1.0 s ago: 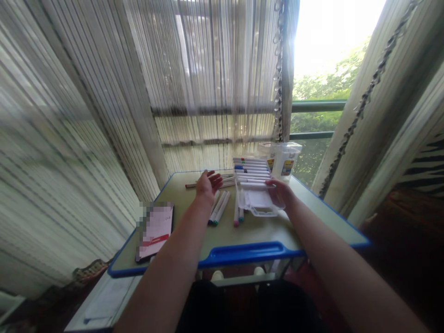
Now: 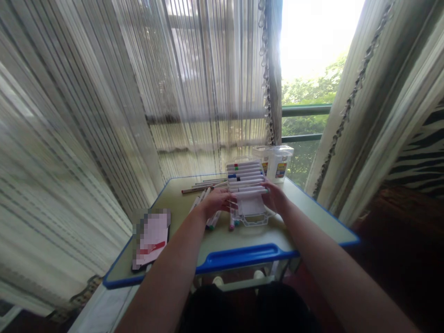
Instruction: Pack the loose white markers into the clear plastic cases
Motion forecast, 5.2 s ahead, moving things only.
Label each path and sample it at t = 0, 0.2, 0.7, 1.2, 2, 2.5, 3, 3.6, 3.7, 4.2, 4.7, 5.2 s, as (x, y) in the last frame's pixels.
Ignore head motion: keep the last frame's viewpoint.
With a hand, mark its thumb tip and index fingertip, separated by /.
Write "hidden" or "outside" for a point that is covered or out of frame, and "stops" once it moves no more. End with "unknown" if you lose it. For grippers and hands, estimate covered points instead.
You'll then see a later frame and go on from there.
clear plastic marker case: (248, 193) (249, 192) (248, 192) (250, 192) (249, 192) (250, 195) (260, 204) (271, 215) (268, 214) stops
white marker: (246, 191) (248, 189) (248, 191) (250, 191) (248, 190) (251, 196) (260, 205) (269, 214) stops
white marker with red cap: hidden hidden hidden hidden hidden hidden hidden hidden hidden (198, 203) (198, 203) (207, 195)
left hand: (238, 197)/(236, 197) (239, 196)/(236, 197) (242, 193)/(239, 198) (241, 193)/(237, 198) (233, 187)/(237, 197) (238, 192)/(237, 199) (226, 183)/(230, 191) (208, 177)/(215, 184) (209, 176)/(217, 184) (226, 195)/(220, 190) (219, 190)/(216, 187) (204, 201)/(204, 201)

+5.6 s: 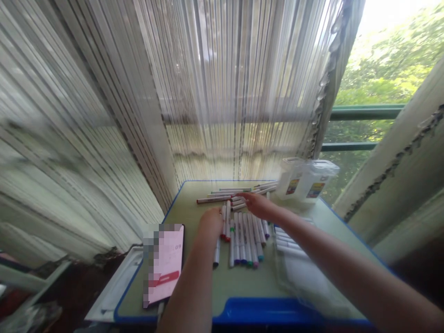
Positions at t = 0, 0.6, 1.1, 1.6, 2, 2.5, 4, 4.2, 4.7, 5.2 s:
white marker with green band: (232, 239) (232, 239) (232, 250) (233, 271) (237, 274) (353, 327) (351, 277) (342, 276) (362, 292) (353, 279)
white marker with red cap: (228, 221) (228, 219) (226, 215) (224, 221) (224, 220) hidden (233, 231) stops
left hand: (220, 219)/(223, 215) (222, 219)/(224, 214) (222, 223)/(224, 216) (220, 223)/(221, 216) (226, 208)/(222, 206) (260, 212)/(256, 202) (299, 242)/(298, 223) (302, 243)/(299, 236) (307, 243)/(293, 249) (308, 243)/(301, 233)
right hand: (247, 203)/(236, 199) (247, 210)/(241, 207) (224, 244)/(229, 232) (226, 274)/(230, 252) (243, 275)/(234, 268) (331, 283)/(316, 271) (349, 260)/(341, 249) (342, 257)/(335, 247) (352, 261)/(341, 253) (350, 258)/(339, 258)

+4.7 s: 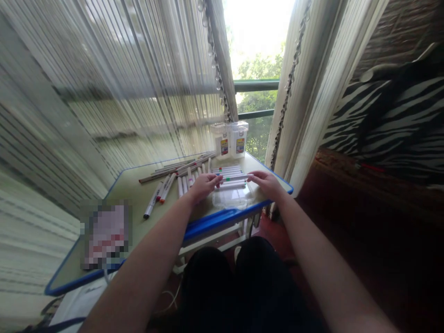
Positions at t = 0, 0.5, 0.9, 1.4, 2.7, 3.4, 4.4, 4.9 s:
white marker with green band: (234, 179) (233, 177) (232, 178) (234, 178) (232, 187) (231, 190) (230, 191) (227, 195)
left hand: (223, 178)/(220, 188) (223, 177)/(223, 176) (221, 180)/(222, 177) (222, 178)/(221, 179) (219, 192)/(220, 189) (219, 192)/(219, 193) (219, 193)/(218, 193) (214, 184)/(214, 186)
right hand: (248, 178)/(247, 179) (248, 177)/(248, 183) (248, 181)/(246, 179) (251, 175)/(251, 185) (246, 183)/(246, 182) (244, 185)/(244, 187) (245, 189)/(243, 189) (246, 184)/(245, 188)

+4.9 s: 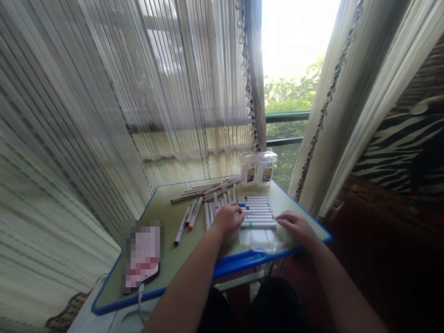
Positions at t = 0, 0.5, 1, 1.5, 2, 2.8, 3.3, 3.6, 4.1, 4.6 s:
white marker with pink band: hidden (212, 199) (212, 199) (212, 199) (213, 202) (220, 200) (220, 192) (223, 189) (238, 188) (268, 226)
left hand: (243, 214)/(243, 216) (239, 211)/(240, 213) (199, 197)/(203, 193) (195, 204)/(194, 205) (205, 200)/(209, 202) (207, 201)/(210, 202) (207, 197)/(209, 199) (206, 199)/(209, 199) (228, 196)/(228, 198) (248, 218)/(244, 216)
right hand: (277, 220)/(275, 222) (277, 219)/(275, 221) (234, 211)/(231, 211) (208, 197)/(204, 197) (210, 199)/(211, 199) (218, 194)/(213, 193) (227, 187)/(226, 186) (230, 184)/(232, 183) (246, 185)/(249, 186) (272, 213)/(272, 213)

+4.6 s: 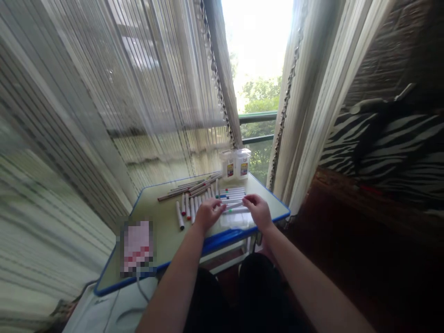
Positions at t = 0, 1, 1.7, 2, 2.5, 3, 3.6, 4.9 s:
white marker with pink band: (234, 205) (236, 207) (238, 211) (237, 214) stops
left hand: (225, 206)/(223, 205) (228, 209)/(227, 210) (227, 214)/(227, 212) (226, 215)/(228, 214) (225, 215)/(227, 214) (225, 216)/(228, 214) (227, 214)/(228, 212) (227, 213)/(228, 212)
right hand: (243, 199)/(244, 199) (248, 205)/(249, 200) (247, 207)/(247, 205) (246, 209)/(245, 208) (247, 212)/(243, 211) (247, 213)/(242, 210) (246, 211)/(242, 209) (251, 209)/(249, 213)

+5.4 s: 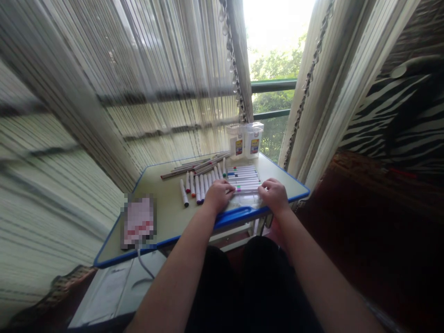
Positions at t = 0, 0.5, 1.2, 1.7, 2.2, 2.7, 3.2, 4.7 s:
left hand: (234, 191)/(236, 190) (234, 192)/(236, 192) (232, 189)/(232, 189) (201, 157)/(203, 160) (178, 158)/(183, 159) (199, 172)/(201, 171) (200, 175)/(200, 177) (195, 165)/(198, 163)
right hand: (262, 187)/(260, 193) (262, 187)/(261, 193) (262, 186)/(262, 191) (263, 186)/(262, 190) (262, 186)/(259, 184) (260, 184)/(258, 182) (207, 162)/(206, 157) (205, 163)/(209, 162)

